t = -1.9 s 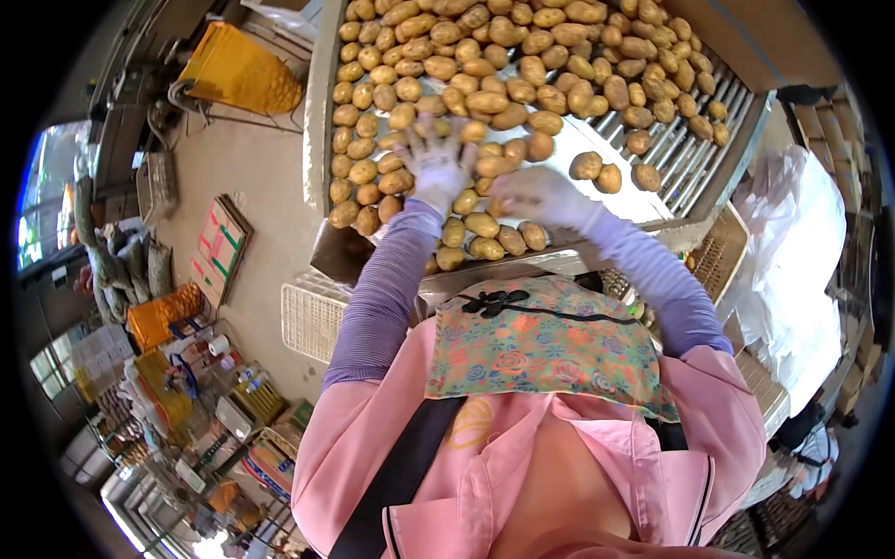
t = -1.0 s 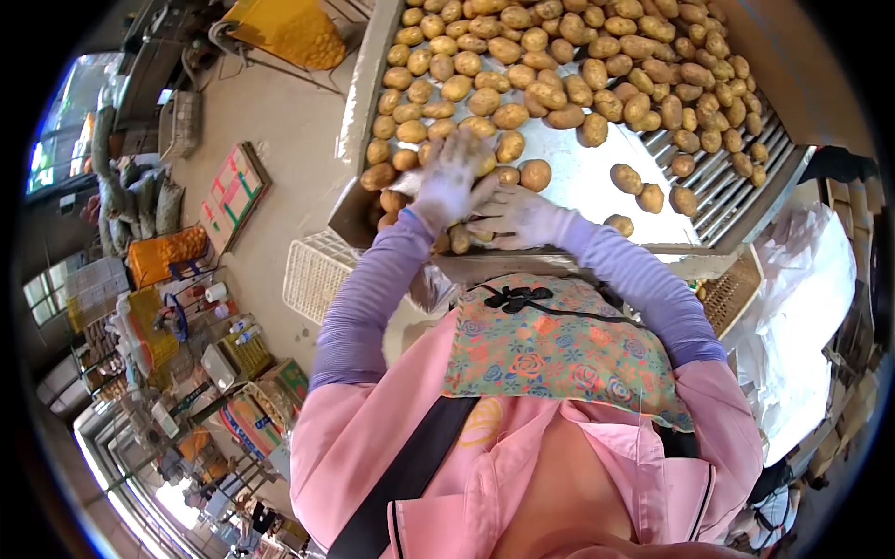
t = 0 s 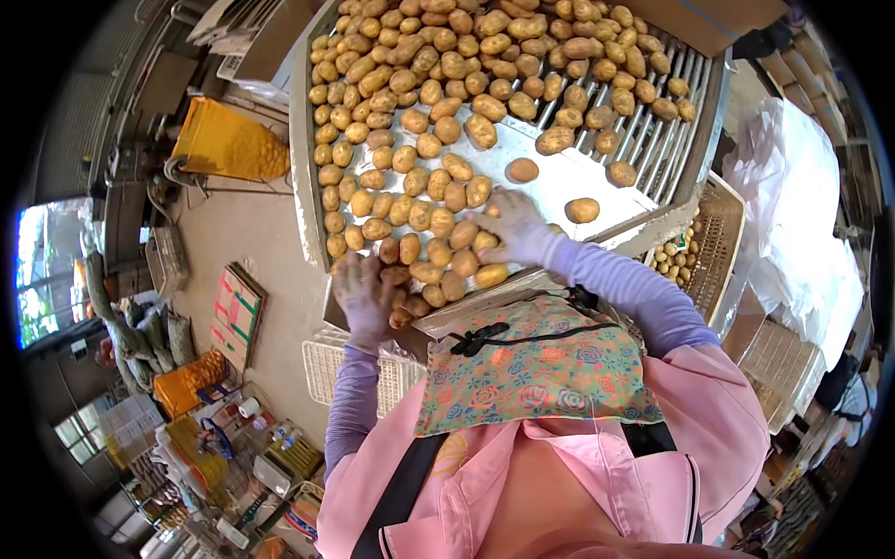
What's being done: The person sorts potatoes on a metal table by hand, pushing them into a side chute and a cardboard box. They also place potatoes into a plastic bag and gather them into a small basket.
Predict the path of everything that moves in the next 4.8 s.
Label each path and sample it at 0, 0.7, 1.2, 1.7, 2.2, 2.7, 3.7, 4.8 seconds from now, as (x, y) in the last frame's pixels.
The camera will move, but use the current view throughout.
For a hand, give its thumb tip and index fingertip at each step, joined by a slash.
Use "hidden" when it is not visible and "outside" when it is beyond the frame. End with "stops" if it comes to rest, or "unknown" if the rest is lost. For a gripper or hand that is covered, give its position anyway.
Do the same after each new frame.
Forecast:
pile of potatoes: (447, 126) (453, 112) (451, 151) (409, 154) (437, 149) (452, 104) (461, 37) (447, 133)
left hand: (386, 275)/(370, 248) (394, 155)/(369, 138) (438, 257)/(431, 223) (350, 236)/(337, 215) (415, 272)/(410, 238) (387, 220)/(360, 202) (393, 31)/(414, 13) (452, 223)/(435, 198)
right hand: (482, 254)/(471, 211) (564, 91)/(575, 70) (530, 207)/(526, 165) (440, 285)/(417, 240) (588, 200)/(581, 151) (452, 288)/(414, 250) outside (504, 214)/(481, 179)

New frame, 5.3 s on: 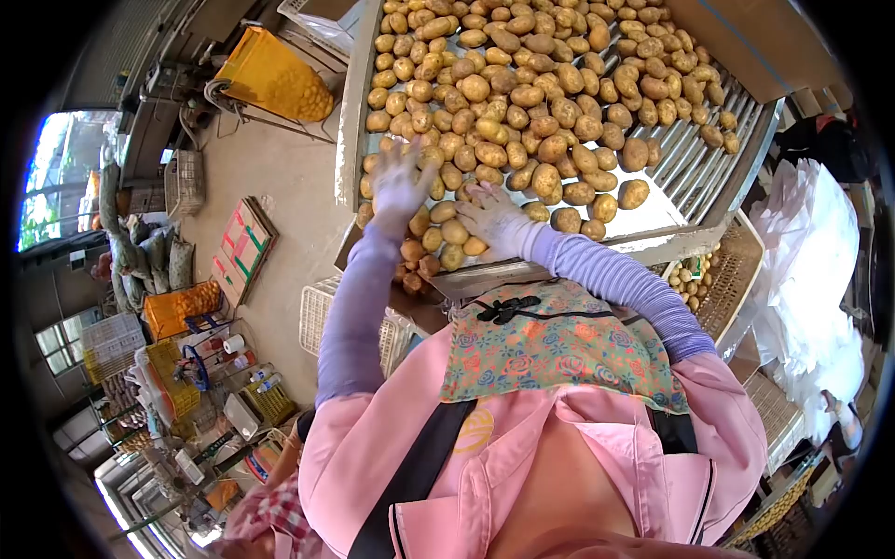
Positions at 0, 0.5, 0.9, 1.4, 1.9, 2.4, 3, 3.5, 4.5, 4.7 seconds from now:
plastic-lined cardboard box: hidden hidden hidden hidden hidden (463, 461) (483, 457) (474, 453) (384, 278) (386, 262)
pile of potatoes: (517, 112) (518, 107) (515, 95) (520, 94) (504, 87) (485, 91) (443, 104) stops
left hand: (435, 164)/(421, 144) (433, 212)/(429, 188) (506, 169)/(493, 137) (459, 144)/(444, 123) (463, 233)/(452, 219) (478, 355)/(458, 346) (525, 395)/(522, 403) (508, 395)/(510, 393) (472, 303)/(474, 305) (463, 301)/(463, 303)
right hand: (484, 252)/(462, 219) (514, 254)/(474, 226) (500, 226)/(480, 218) (481, 245)/(464, 219) (558, 244)/(533, 189) (420, 271)/(385, 246) (417, 254)/(399, 239) (420, 242)/(401, 224) (412, 255)/(397, 238) (413, 254)/(395, 239)

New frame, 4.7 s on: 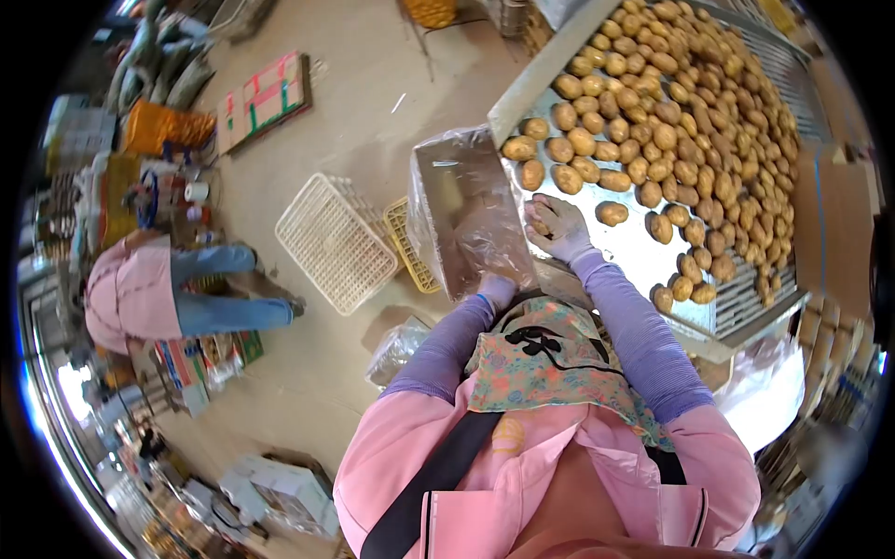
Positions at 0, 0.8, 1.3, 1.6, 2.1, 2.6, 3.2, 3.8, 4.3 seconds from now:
plastic-lined cardboard box: (470, 210) (549, 235) stops
pile of potatoes: (671, 140) (726, 163) (711, 171) (699, 174) (707, 205) (700, 198) (690, 188) (688, 168) (703, 178)
left hand: (510, 288)/(506, 289) (561, 153)/(562, 125) (647, 146)/(665, 132) (682, 161)/(665, 142) (581, 234)/(600, 214) (630, 177)/(627, 139) (557, 154)/(564, 120) (610, 122)/(610, 87) (658, 236)/(672, 201)
right hand: (531, 228)/(527, 203) (658, 285)/(668, 262) (771, 225)/(781, 221) (735, 194)/(744, 186) (666, 285)/(687, 250) (580, 265)/(578, 234) (616, 278)/(622, 228) (747, 259)/(767, 258) (697, 241)/(716, 217)

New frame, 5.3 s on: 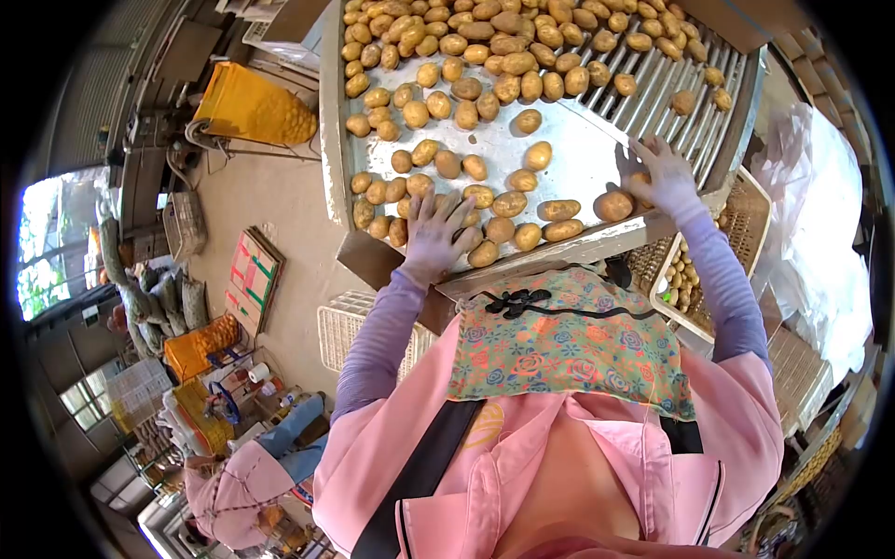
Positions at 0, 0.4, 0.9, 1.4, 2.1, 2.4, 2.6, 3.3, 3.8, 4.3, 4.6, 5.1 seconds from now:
pile of potatoes: (475, 98) (469, 74) outside outside (517, 29) (506, 103) (479, 95) (475, 117) (468, 110) (468, 101) (458, 108) (469, 108)
left hand: (472, 226)/(472, 195) (384, 201)/(374, 180) (490, 170)/(493, 152) outside outside (496, 53)/(486, 29) (450, 150)/(430, 116) (413, 246)/(401, 217) (442, 231)/(428, 203) (487, 189)/(471, 154) (432, 198)/(416, 166) (444, 243)/(433, 212)
right hand: (626, 178)/(635, 134) (507, 249)/(509, 191) (722, 86)/(743, 84) (712, 24)/(710, 18) outside (546, 62)/(537, 42) (578, 137)/(570, 93) (505, 244)/(471, 233) (522, 230)/(493, 219) (510, 257)/(482, 245) (512, 163)/(500, 129) (536, 219)/(522, 186)

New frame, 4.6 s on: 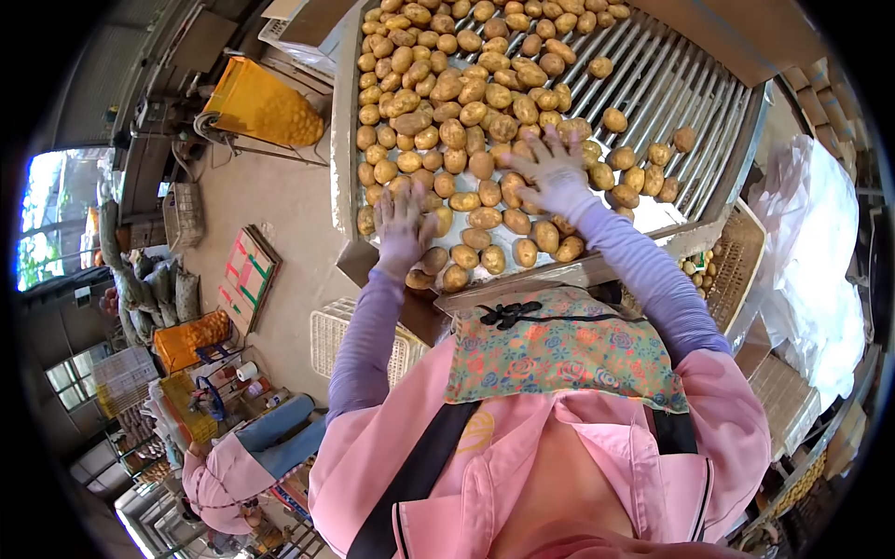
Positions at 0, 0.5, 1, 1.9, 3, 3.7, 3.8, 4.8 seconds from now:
pile of potatoes: (468, 129) (479, 130) (476, 119) (469, 127) (466, 129) (457, 127) (453, 132) (446, 122)
left hand: (436, 215)/(423, 182) (445, 259)/(436, 228) (481, 218)/(473, 186) (421, 253)/(413, 250) (491, 228)/(488, 194) (507, 204)/(495, 169) (492, 233)/(492, 202) (436, 265)/(429, 234)
right hand: (517, 186)/(507, 152) (536, 242)/(524, 210) (527, 252)/(513, 240) (539, 260)/(514, 228) (548, 167)/(547, 123) (553, 212)/(538, 192) (625, 194)/(625, 152) (594, 151)/(605, 114)

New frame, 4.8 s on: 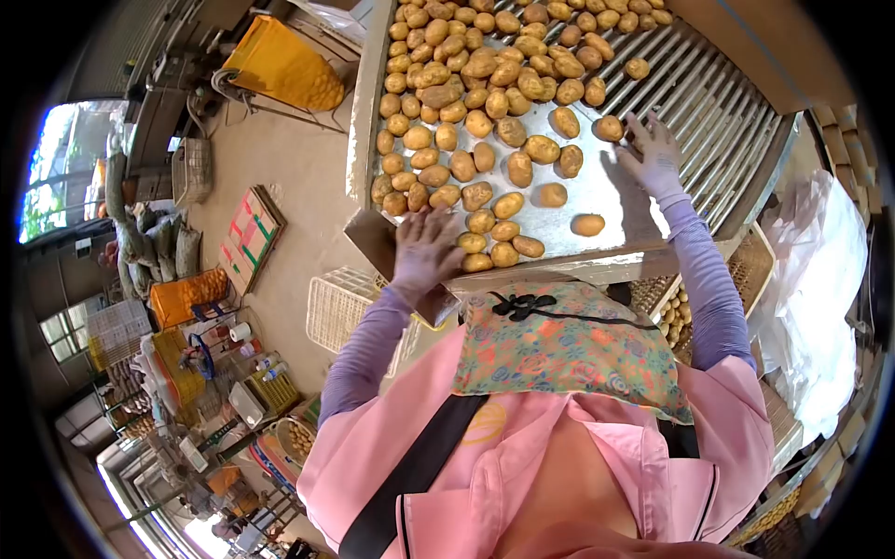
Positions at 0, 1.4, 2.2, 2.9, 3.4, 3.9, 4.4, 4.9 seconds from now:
pile of potatoes: (475, 101) (480, 124) (474, 89) (466, 87) (466, 98) (462, 79) (476, 77) (471, 99)
left hand: (448, 245)/(444, 212) (471, 203)/(453, 165) (507, 151)/(478, 118) (466, 156)/(442, 129) (444, 257)/(451, 228) (509, 218)/(501, 172) (504, 124)/(489, 99) (426, 237)/(426, 211)
right hand: (621, 151)/(636, 116) (539, 185)/(523, 139) (489, 228)/(483, 221) (483, 261)/(463, 227) (547, 258)/(527, 201) (554, 117)/(550, 94) (515, 186)/(507, 157) (578, 253)/(580, 179)

